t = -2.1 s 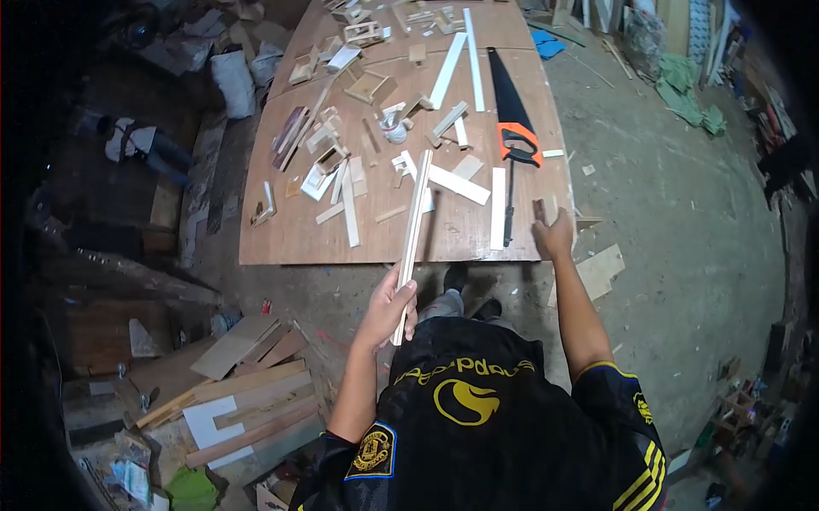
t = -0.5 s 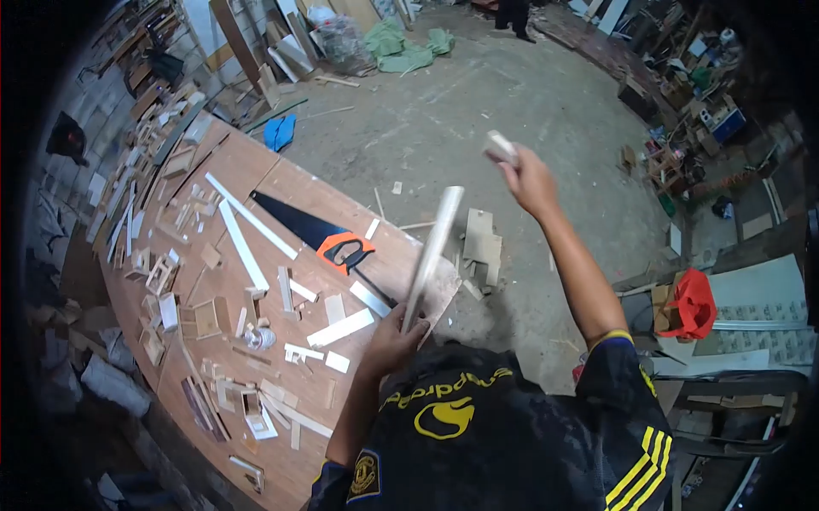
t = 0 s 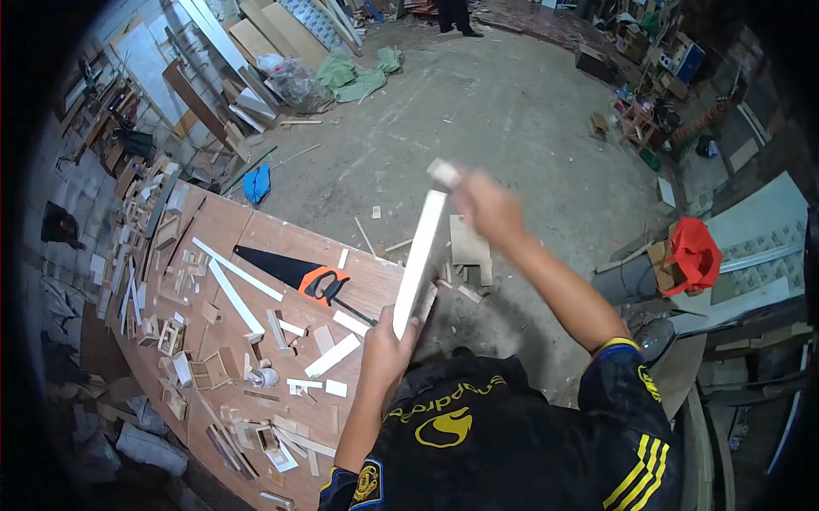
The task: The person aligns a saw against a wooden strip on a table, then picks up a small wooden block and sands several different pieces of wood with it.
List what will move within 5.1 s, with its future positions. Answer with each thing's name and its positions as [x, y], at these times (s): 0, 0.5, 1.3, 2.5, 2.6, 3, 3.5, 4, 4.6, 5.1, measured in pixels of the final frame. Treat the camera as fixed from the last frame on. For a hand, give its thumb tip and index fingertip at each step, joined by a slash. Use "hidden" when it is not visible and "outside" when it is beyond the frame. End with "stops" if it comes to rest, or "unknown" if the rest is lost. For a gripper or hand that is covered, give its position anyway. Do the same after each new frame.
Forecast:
long pale wooden strip: [418, 264] [434, 297] [400, 295] [333, 386] [324, 397] [313, 416] stops
small wooden sanding block: [444, 174] [427, 291] [458, 277] [451, 296] [450, 309] [402, 309] [428, 310] [394, 292] stops
shorter white wooden strip: [352, 324] [352, 324] [352, 324] [352, 324] [352, 324] [352, 324] [352, 324] [352, 324] [360, 329] [369, 321]
left hand: [412, 322]/[403, 313] [453, 348]/[451, 349] [423, 352]/[418, 340] [355, 413]/[351, 414] [348, 421]/[347, 421] [339, 430]/[331, 435] [340, 424]/[327, 418] [361, 379]/[355, 372] [385, 334]/[370, 346] [378, 342]/[382, 336]
right hand: [459, 209]/[452, 187] [463, 277]/[449, 265] [464, 296]/[453, 262] [441, 304]/[444, 291] [441, 318]/[444, 304] [396, 323]/[396, 303] [421, 320]/[423, 302] [400, 297]/[396, 274] [439, 262]/[430, 257] [405, 292]/[392, 286]

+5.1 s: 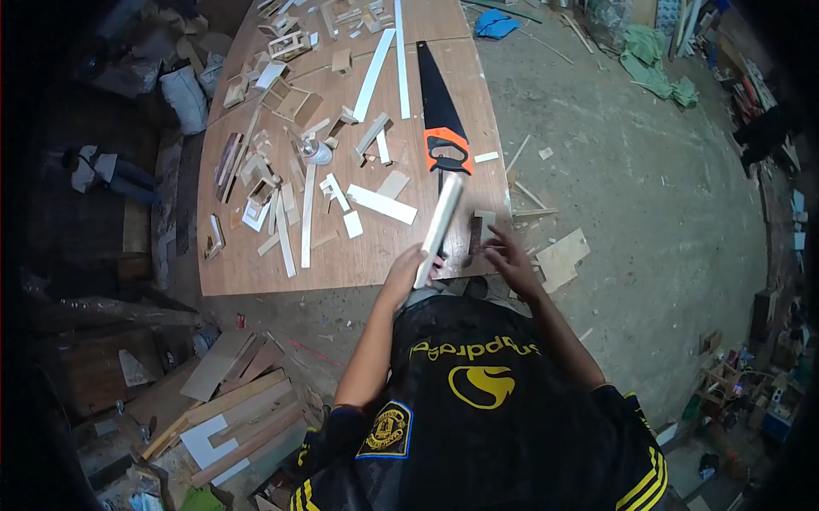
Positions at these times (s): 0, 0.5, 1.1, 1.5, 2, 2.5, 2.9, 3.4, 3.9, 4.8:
shorter white wooden strip: [439, 230] [419, 213] [327, 242] [294, 233] [293, 221] stops
thin black-handled saw: [440, 192] [440, 192] [440, 192] [440, 192] [440, 192] [440, 192] [440, 192] [440, 192] [436, 212] [425, 212]
left hand: [423, 251]/[431, 250] [350, 228]/[370, 223] [338, 228]/[335, 213] [299, 209]/[287, 199] [331, 221]/[332, 213] [406, 225]/[407, 219] [478, 246]/[458, 233] [479, 235]/[463, 227] [441, 226]/[431, 213] [432, 217]/[422, 220]
right hand: [490, 251]/[489, 233] [415, 207]/[415, 203] [426, 240]/[428, 230] [418, 244]/[417, 236] [419, 252]/[418, 251] [493, 295]/[491, 291] [571, 319]/[570, 314] [559, 294]/[559, 287] [467, 238]/[495, 205] [472, 240]/[491, 207]

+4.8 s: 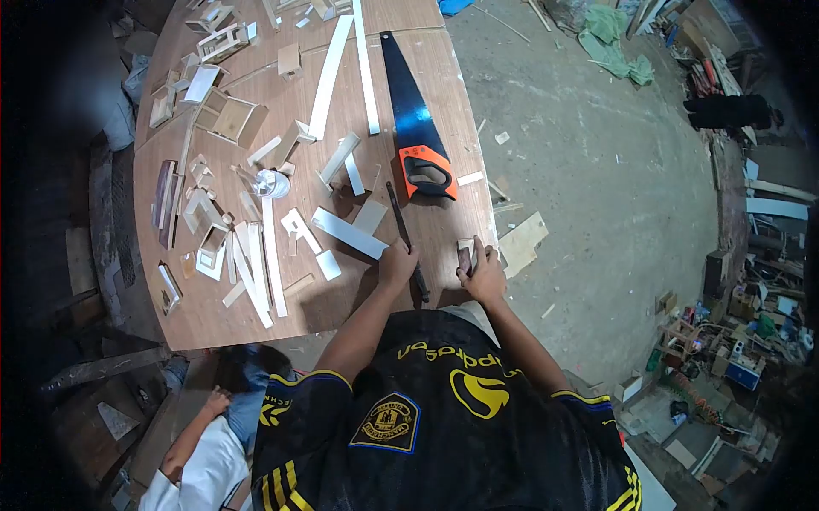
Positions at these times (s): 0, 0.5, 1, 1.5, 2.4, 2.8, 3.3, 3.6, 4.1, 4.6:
small wooden sanding block: [467, 254] [467, 255] [467, 254] [467, 254] [467, 254] [467, 254] [467, 254] [467, 254] [427, 254] [310, 293]
thin black-handled saw: [408, 245] [405, 247] [414, 234] [438, 242] [471, 280] [473, 307] [480, 282] [474, 238] [441, 266] [299, 286]
left hand: [415, 248]/[405, 252] [408, 247]/[402, 249] [415, 239]/[411, 240] [401, 231]/[408, 233] [411, 292]/[418, 292] [379, 336]/[384, 334] [343, 340]/[351, 338] [335, 314]/[342, 312] [296, 304]/[303, 303] [290, 298]/[295, 295]
right hand: [463, 272]/[480, 237] [462, 273]/[479, 238] [437, 271]/[440, 242] [441, 273]/[438, 264] [478, 327]/[480, 316] [476, 344]/[476, 339] [480, 317]/[484, 315] [459, 285]/[482, 277] [428, 283]/[442, 263] [329, 316]/[319, 284]

